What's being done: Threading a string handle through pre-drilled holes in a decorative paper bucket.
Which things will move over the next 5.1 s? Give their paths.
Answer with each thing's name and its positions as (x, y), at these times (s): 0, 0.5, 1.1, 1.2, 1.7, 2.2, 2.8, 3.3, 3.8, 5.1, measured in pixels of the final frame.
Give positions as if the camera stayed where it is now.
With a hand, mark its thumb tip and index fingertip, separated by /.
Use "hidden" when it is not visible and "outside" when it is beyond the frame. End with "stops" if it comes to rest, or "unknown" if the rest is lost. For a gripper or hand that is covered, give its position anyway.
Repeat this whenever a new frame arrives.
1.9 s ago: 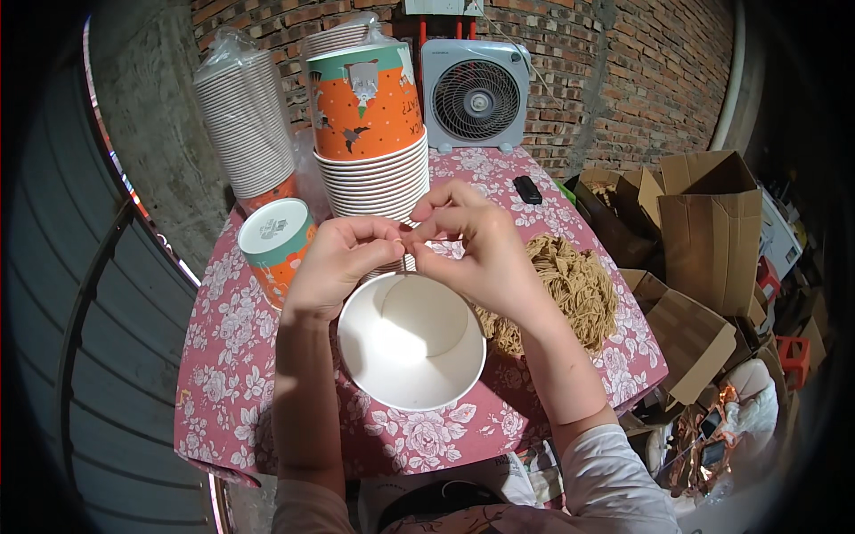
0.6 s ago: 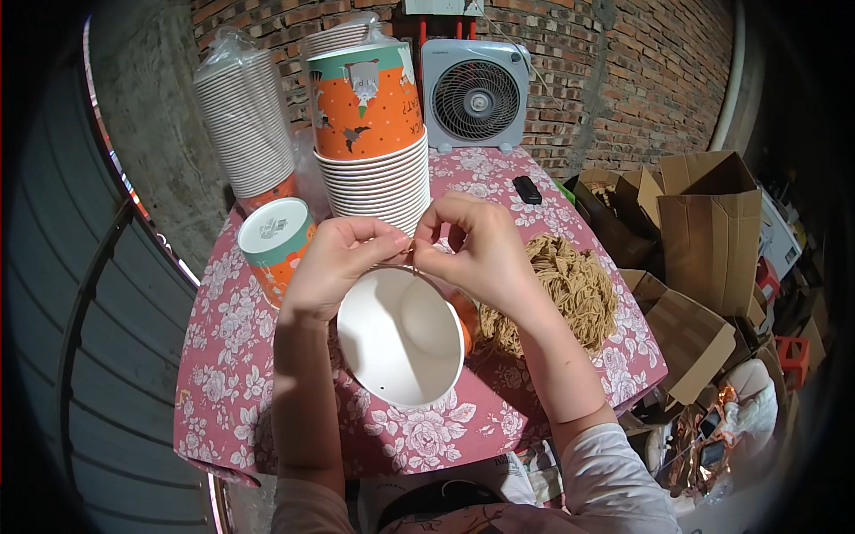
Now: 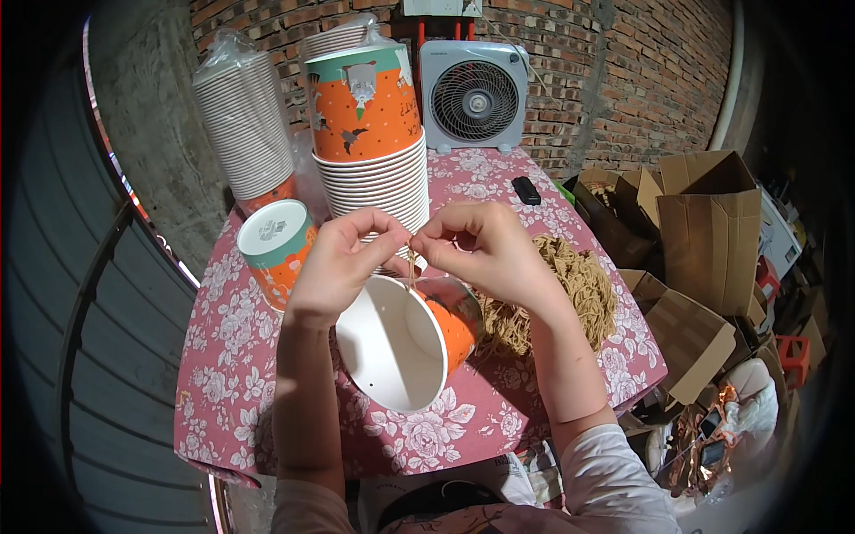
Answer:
orange paper bucket with white interior: (407, 340) (408, 342) (413, 347) (415, 347) (418, 344) (417, 343) (411, 347) (414, 335) (422, 343) (429, 339)
tan string handle: (412, 262) (415, 251) (429, 265) (433, 264) (437, 259) (428, 258) (434, 263) (449, 246) (429, 248) (422, 255)
left hand: (403, 232)/(406, 242) (431, 273)/(428, 261) (430, 278)/(425, 274) (429, 277)/(424, 274) (425, 270)/(422, 271) (422, 271)/(418, 269) (425, 277)/(417, 279) (429, 276)/(423, 261) (406, 287)/(403, 273) (415, 272)/(414, 271)
right hand: (422, 246)/(429, 247) (424, 248)/(425, 249) (446, 269)/(439, 262) (452, 263)/(443, 253) (458, 248)/(453, 249) (453, 250)/(450, 247) (462, 263)/(459, 258) (461, 225)/(467, 231) (444, 218)/(436, 206) (435, 237)/(430, 217)

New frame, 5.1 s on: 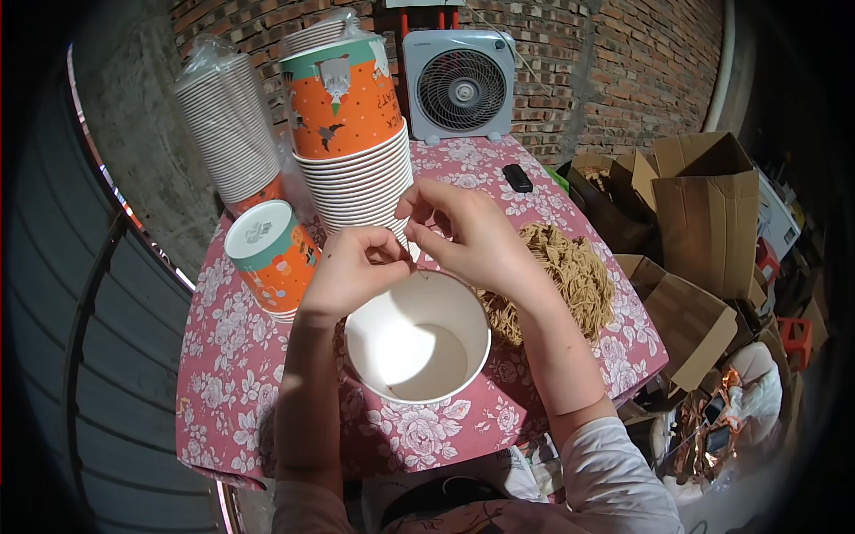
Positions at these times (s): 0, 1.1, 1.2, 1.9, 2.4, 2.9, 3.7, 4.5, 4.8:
orange paper bucket with white interior: (417, 336) (421, 339) (421, 339) (427, 329) (427, 329) (427, 329) (427, 329) (407, 290) (401, 293)
tan string handle: (407, 250) (420, 228) (421, 228) (439, 211) (449, 208) (428, 300) (446, 278) (412, 239) (403, 244)
left hand: (403, 267)/(402, 267) (420, 276)/(422, 265) (421, 276)/(423, 266) (396, 260)/(388, 260) (424, 288)/(430, 298) (390, 257)/(380, 291) (408, 391)/(434, 352) (371, 260)/(375, 240) (372, 261)/(378, 240)
right hand: (419, 230)/(413, 210) (435, 198)/(441, 186) (435, 200)/(441, 188) (463, 170)/(467, 156) (487, 145)/(479, 145) (395, 235)/(380, 230) (442, 205)/(439, 200) (424, 244)/(426, 231) (421, 251)/(424, 237)

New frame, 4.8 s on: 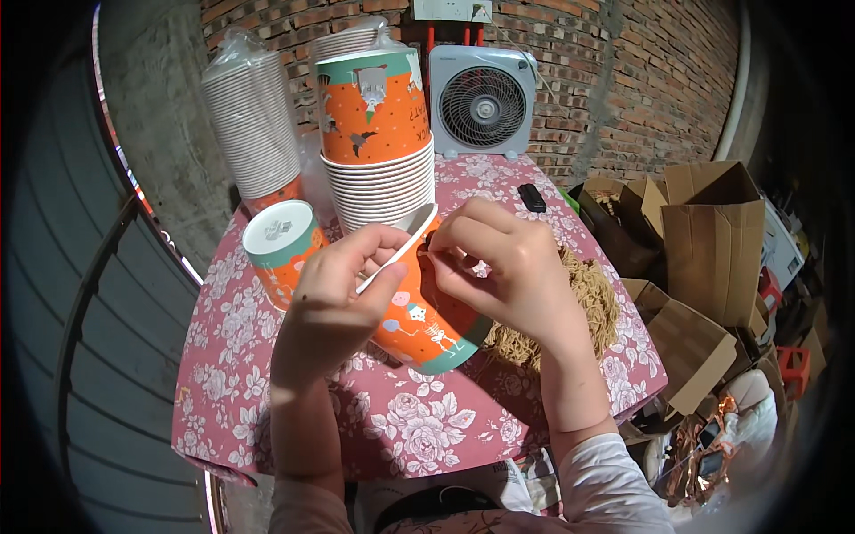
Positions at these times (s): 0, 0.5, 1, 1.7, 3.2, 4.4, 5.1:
orange paper bucket with white interior: (421, 300) (419, 306) (419, 306) (401, 304) (399, 352) (435, 338) (425, 344)
tan string handle: (429, 254) (426, 255) (425, 256) (409, 259) (398, 280) (433, 338) (394, 338)
left hand: (397, 267)/(404, 248) (397, 267)/(404, 250) (396, 267)/(402, 250) (390, 264)/(397, 246) (386, 259)/(381, 247) (398, 264)/(384, 259) (394, 273)/(391, 269)
right hand: (446, 261)/(450, 248) (443, 263)/(444, 248) (442, 265)/(445, 249) (428, 280)/(430, 261) (403, 280)/(405, 271) (425, 271)/(417, 263) (420, 270)/(416, 262)

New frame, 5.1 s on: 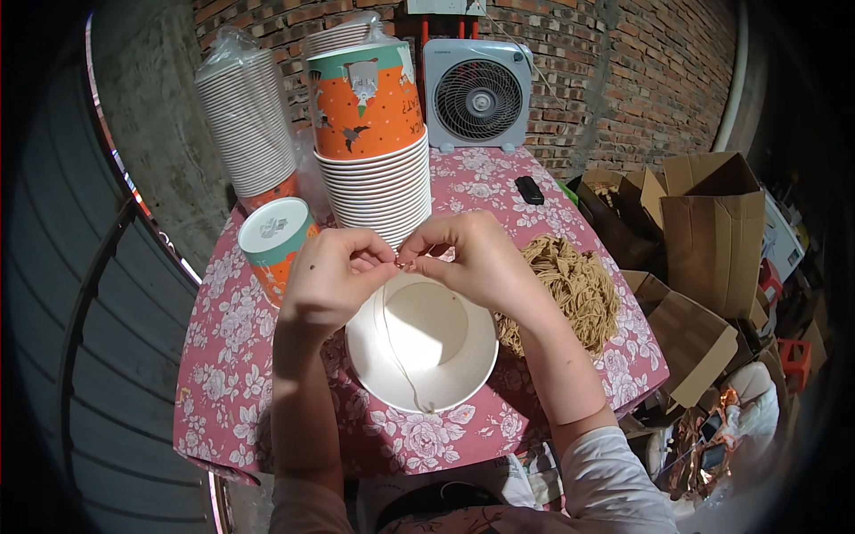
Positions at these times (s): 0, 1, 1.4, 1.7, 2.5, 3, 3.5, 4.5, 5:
orange paper bucket with white interior: (422, 339) (408, 333) (403, 330) (403, 330) (403, 332) (401, 334) (401, 333) (399, 334) (391, 330)
tan string handle: (390, 334) (396, 327) (383, 299) (377, 296) (359, 301) (368, 317) (365, 317) (361, 312) (357, 300)
left hand: (389, 268)/(386, 264) (375, 243)/(379, 236) (375, 251)/(371, 237) (372, 262)/(366, 236) (366, 286)/(353, 284) (359, 281)/(352, 275) (342, 288)/(339, 280) (353, 278)/(348, 290) (355, 270)/(355, 284)
right hand: (415, 265)/(410, 257) (398, 271)/(396, 271) (394, 274)/(393, 274) (387, 268)/(390, 264) (383, 272)/(384, 268) (377, 275)/(376, 268) (379, 277)/(380, 263) (377, 292)/(376, 272) (369, 290)/(381, 276)

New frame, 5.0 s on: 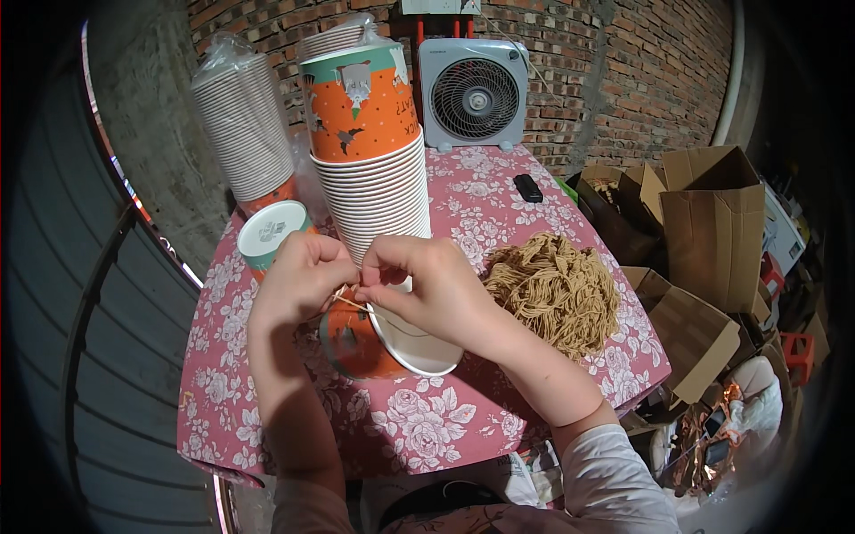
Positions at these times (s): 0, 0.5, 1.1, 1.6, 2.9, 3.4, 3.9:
orange paper bucket with white interior: (389, 331) (386, 342) (387, 342) (383, 345) (386, 345) (382, 330) (368, 324)
tan string handle: (354, 302) (344, 303) (341, 310) (336, 319) (366, 335) (346, 281) (361, 261)
left hand: (352, 271)/(352, 286) (344, 263)/(342, 286) (348, 266)/(353, 280) (344, 290)/(347, 288) (361, 256)/(366, 282) (358, 253)/(366, 266) (362, 256)/(358, 262)
right hand: (366, 292)/(377, 277) (358, 294)/(357, 277) (358, 300)/(354, 287) (362, 290)/(359, 281) (381, 279)/(376, 262) (377, 270)/(379, 260) (365, 268)/(371, 261)

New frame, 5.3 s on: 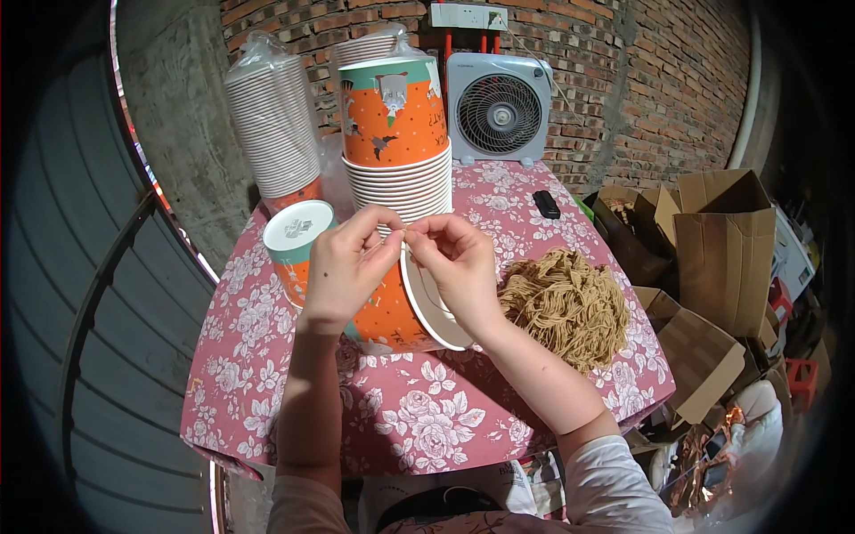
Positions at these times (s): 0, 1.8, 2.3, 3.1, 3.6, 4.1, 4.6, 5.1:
orange paper bucket with white interior: (403, 302) (395, 324) (396, 330) (398, 326) (396, 329) (397, 324) stops
tan string handle: (403, 238) (377, 278) (369, 299) (373, 288) (370, 285) (363, 273) (361, 289) (363, 287)
left hand: (396, 238)/(390, 229) (376, 263)/(373, 267) (375, 264)/(375, 264) (378, 252)/(377, 260) (374, 253)/(370, 260) (376, 271)/(374, 267) (359, 272)/(353, 271) (360, 268)/(354, 273)
right hand: (411, 238)/(410, 237) (390, 266)/(394, 262) (386, 270)/(386, 264) (386, 267)/(389, 263) (381, 273)/(386, 265) stops

